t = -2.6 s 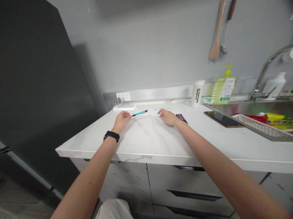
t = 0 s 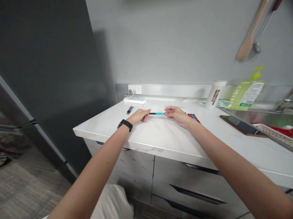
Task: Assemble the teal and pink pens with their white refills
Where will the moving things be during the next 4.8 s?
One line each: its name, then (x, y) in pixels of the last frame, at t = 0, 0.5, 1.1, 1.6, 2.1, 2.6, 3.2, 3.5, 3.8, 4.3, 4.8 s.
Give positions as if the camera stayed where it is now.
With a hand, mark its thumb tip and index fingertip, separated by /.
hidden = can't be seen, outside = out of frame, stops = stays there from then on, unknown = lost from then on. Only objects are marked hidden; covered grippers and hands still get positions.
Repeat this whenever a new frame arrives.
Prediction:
teal pen barrel: (161, 114) (159, 115) (161, 116) (162, 116) (163, 114) (166, 111) (169, 115) (170, 112) (169, 113) (166, 116) hidden
white pen refill: hidden hidden hidden hidden hidden (157, 113) (158, 117) (158, 116) (158, 114) (158, 108) (163, 115)
left hand: (152, 109)/(148, 118) (154, 116)/(151, 115) (154, 114)/(152, 116) (155, 117)/(153, 116) (153, 113)/(153, 115) (150, 116)/(153, 115) (152, 119)/(151, 119) (153, 118)/(152, 119) (153, 116)/(152, 117) (157, 115)/(155, 114) (158, 118)/(157, 117)
right hand: (165, 116)/(165, 111) (163, 115)/(163, 114) (163, 118)/(163, 114) (165, 117)/(165, 113) (166, 115)/(166, 111) (169, 110)/(172, 107) (170, 112)/(173, 108) (171, 110)/(172, 105) (171, 111)/(170, 106) (168, 118)/(166, 117) (158, 117)/(158, 116)

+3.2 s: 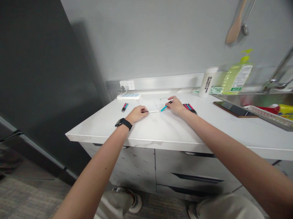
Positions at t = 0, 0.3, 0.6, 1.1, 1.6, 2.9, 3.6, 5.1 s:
black pen grip section: (146, 111) (146, 111) (146, 109) (149, 108) (151, 109) (150, 111) (145, 111) (150, 112)
white pen refill: (154, 111) (154, 110) (154, 107) (154, 102) (159, 108) (165, 102) (161, 104) hidden
left hand: (148, 114)/(147, 113) (149, 113)/(148, 113) (149, 111)/(148, 111) (152, 109)/(150, 108) (154, 112)/(153, 111) (152, 113)/(150, 112) stops
right hand: (166, 105)/(168, 100) (166, 102)/(167, 97) (166, 103)/(165, 99) (164, 110)/(162, 110) (154, 110)/(153, 110) (164, 99)/(162, 101) (160, 102)/(157, 104) (164, 108)/(161, 107)

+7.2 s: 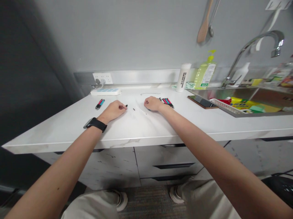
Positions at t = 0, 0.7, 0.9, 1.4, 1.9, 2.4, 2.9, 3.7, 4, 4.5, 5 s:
black pen grip section: (126, 106) (132, 110) (132, 110) (131, 108) (130, 108) (129, 105) (130, 104) (132, 105) (131, 107) (131, 107) (126, 106)
small pen spring: (134, 109) (134, 109) (134, 109) (134, 109) (133, 109) (135, 106) (136, 103) hidden hidden hidden hidden
left hand: (125, 110)/(126, 110) (133, 107)/(131, 107) (133, 108)/(132, 108) (129, 110)/(128, 109) (127, 111)/(128, 110) (129, 109)/(127, 107) (128, 106)/(126, 107) (129, 108)/(129, 109) (130, 112)/(130, 110) (130, 113)/(130, 112) (128, 111)/(126, 110)
right hand: (146, 105)/(144, 106) (140, 105)/(138, 106) (139, 106)/(136, 107) (137, 108)/(133, 108) (136, 110)/(133, 110) (135, 110)/(134, 110) (137, 103)/(135, 104) (136, 103)/(134, 102) (134, 103)/(134, 101) (132, 103)/(133, 103) (139, 102)/(136, 102)

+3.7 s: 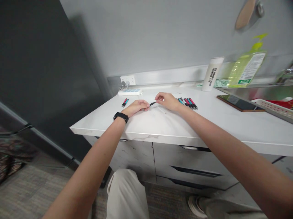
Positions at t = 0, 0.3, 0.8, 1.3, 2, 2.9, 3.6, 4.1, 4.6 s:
right hand: (157, 102)/(155, 101) (155, 101)/(155, 100) (153, 102)/(154, 102) (159, 101)/(156, 101) (159, 108)/(160, 109) (157, 108)/(158, 108) (160, 94)/(158, 92) (159, 92)/(163, 89) (158, 95)/(161, 92)

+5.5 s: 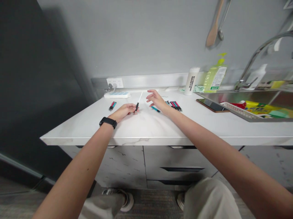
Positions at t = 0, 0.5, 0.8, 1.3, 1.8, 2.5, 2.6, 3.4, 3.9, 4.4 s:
teal pen barrel: (156, 109) (156, 109) hidden hidden hidden (149, 104) (149, 102) stops
white pen refill: (140, 99) (136, 98) (138, 99) (140, 99) (138, 99) (137, 99) (137, 99) (141, 102) (142, 104) (142, 105)
right hand: (147, 99)/(147, 93) (145, 104)/(142, 92) (145, 104)/(141, 93) (145, 103)/(144, 94) (152, 106)/(149, 104) (152, 106)/(148, 104) (152, 105)/(148, 102) (150, 103)/(148, 100) (150, 103)/(148, 102) (149, 102)/(150, 99)

